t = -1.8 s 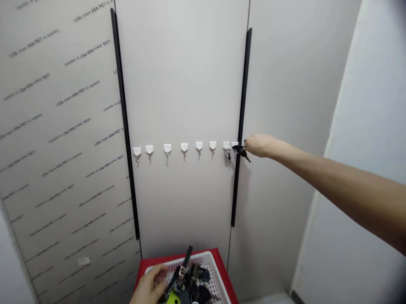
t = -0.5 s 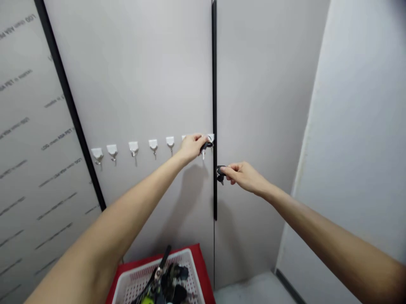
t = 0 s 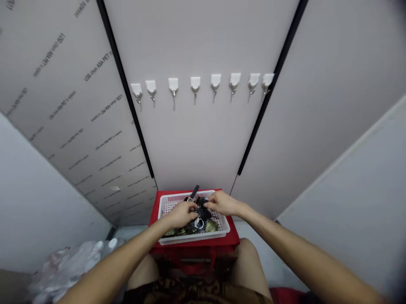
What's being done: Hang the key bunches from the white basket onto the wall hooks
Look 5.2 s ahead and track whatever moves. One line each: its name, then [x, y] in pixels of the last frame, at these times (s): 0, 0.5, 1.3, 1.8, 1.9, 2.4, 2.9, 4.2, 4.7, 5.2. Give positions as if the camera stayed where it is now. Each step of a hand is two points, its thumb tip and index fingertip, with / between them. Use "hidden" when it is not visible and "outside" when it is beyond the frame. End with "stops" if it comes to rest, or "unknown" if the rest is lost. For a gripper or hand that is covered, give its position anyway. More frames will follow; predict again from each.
key fob with black and brown leather strap: [193, 194] [193, 194] [193, 194] [193, 194] [192, 194] [186, 181] [164, 159] [148, 126] stops
keychain with neon yellow tag, pale charm and black strap: [170, 231] [170, 231] [170, 231] [170, 231] [170, 231] [170, 231] [170, 231] [170, 231] [176, 218] [177, 210]
left hand: [196, 211]/[199, 210] [179, 145]/[184, 169] [175, 164]/[179, 186] unknown
right hand: [205, 203]/[217, 209] [205, 146]/[202, 169] [194, 163]/[193, 183] [187, 197]/[196, 203] [187, 195]/[194, 201] [181, 182]/[179, 187] [150, 139]/[147, 139] [173, 196]/[169, 196] [192, 211]/[187, 209] [190, 192]/[188, 195]

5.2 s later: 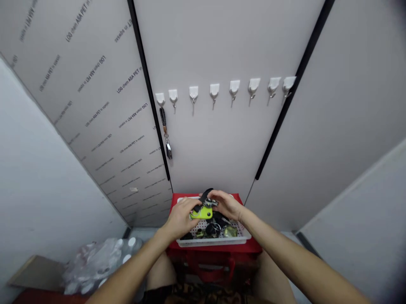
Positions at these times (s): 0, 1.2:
keychain with neon yellow tag, pale charm and black strap: [202, 211] [174, 152]
left hand: [197, 219]/[203, 205] [177, 134]/[178, 136]
right hand: [210, 195]/[207, 198] [166, 110]/[172, 110]

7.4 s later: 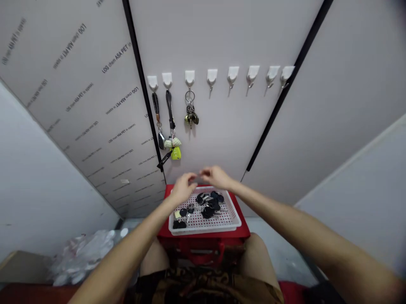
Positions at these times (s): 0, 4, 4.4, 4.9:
black-headed keys on a silver clip: hidden [210, 207] [215, 166] [227, 107]
left hand: [194, 183]/[197, 175] [211, 216]/[212, 204] [221, 171]/[222, 162] [237, 112]/[240, 101]
right hand: [203, 174]/[199, 173] [214, 202]/[213, 201] [219, 156]/[216, 157] [235, 84]/[233, 89]

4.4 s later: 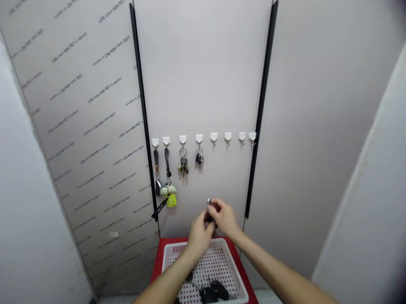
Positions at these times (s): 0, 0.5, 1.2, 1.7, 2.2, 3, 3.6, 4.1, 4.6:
black-headed keys on a silver clip: [209, 215] [215, 158] [214, 161] stops
splayed bunch of black-headed keys: hidden [187, 269] [187, 269] [190, 263] [200, 227] [230, 151] stops
bunch of large black-headed keys: hidden hidden [220, 289] [220, 289] [220, 289] [220, 289] [215, 285] [214, 270] [229, 196]
left hand: [213, 222]/[213, 212] [219, 167]/[221, 159] [185, 257]/[190, 247] [183, 263]/[189, 257] [201, 220]/[202, 212] [233, 164]/[230, 150] [207, 289]/[209, 284] [194, 289]/[201, 291] [224, 206]/[221, 192]
right hand: [209, 205]/[207, 206] [215, 147]/[215, 149] [204, 242]/[200, 240] [194, 273]/[193, 268] [205, 222]/[204, 225] [233, 145]/[231, 149] [217, 296]/[214, 286] [212, 260]/[211, 263] [234, 188]/[234, 189]

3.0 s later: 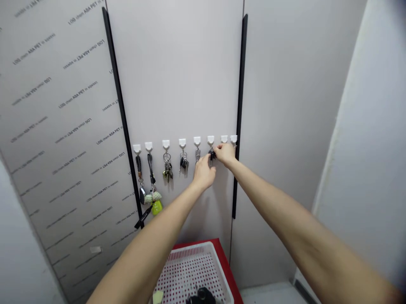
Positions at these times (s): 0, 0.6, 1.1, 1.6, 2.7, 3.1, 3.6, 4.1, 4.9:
bunch of large black-headed keys: [206, 296] [201, 295] [200, 278] [213, 200] [225, 158] stops
bunch of large black-headed keys: [194, 301] [194, 301] [194, 301] [194, 301] [194, 301] [189, 286] [224, 192] [236, 152] [232, 157]
left hand: [213, 168]/[211, 154] [193, 301]/[194, 294] [178, 303]/[187, 303] [207, 211]/[205, 197] [180, 294]/[188, 287] [183, 276]/[186, 278] [220, 200]/[222, 190] [232, 185]/[232, 174] [171, 187]/[152, 165]
right hand: [214, 148]/[213, 153] outside/[199, 296] [197, 268]/[196, 272] [215, 192]/[216, 193] [198, 283]/[195, 282] [188, 281]/[189, 284] [225, 182]/[224, 185] [239, 145]/[238, 148] [182, 191]/[191, 163]

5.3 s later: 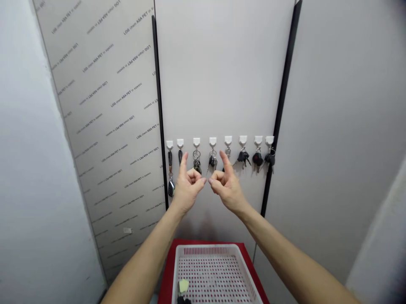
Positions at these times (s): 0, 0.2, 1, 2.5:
key fob with black and brown leather strap: [171, 174] [171, 174] [174, 165] [195, 267]
keychain with neon yellow tag, pale charm and black strap: [180, 160] [180, 160] [179, 175] [204, 276]
brass and silver keys on a large ring: [197, 163] [197, 163] [197, 159] [237, 286]
left hand: [204, 179]/[186, 156] [180, 174]/[168, 165] [183, 150]/[180, 153] [218, 248]/[216, 229]
right hand: [211, 181]/[220, 154] [206, 170]/[207, 162] [198, 148]/[198, 148] [229, 209]/[223, 206]

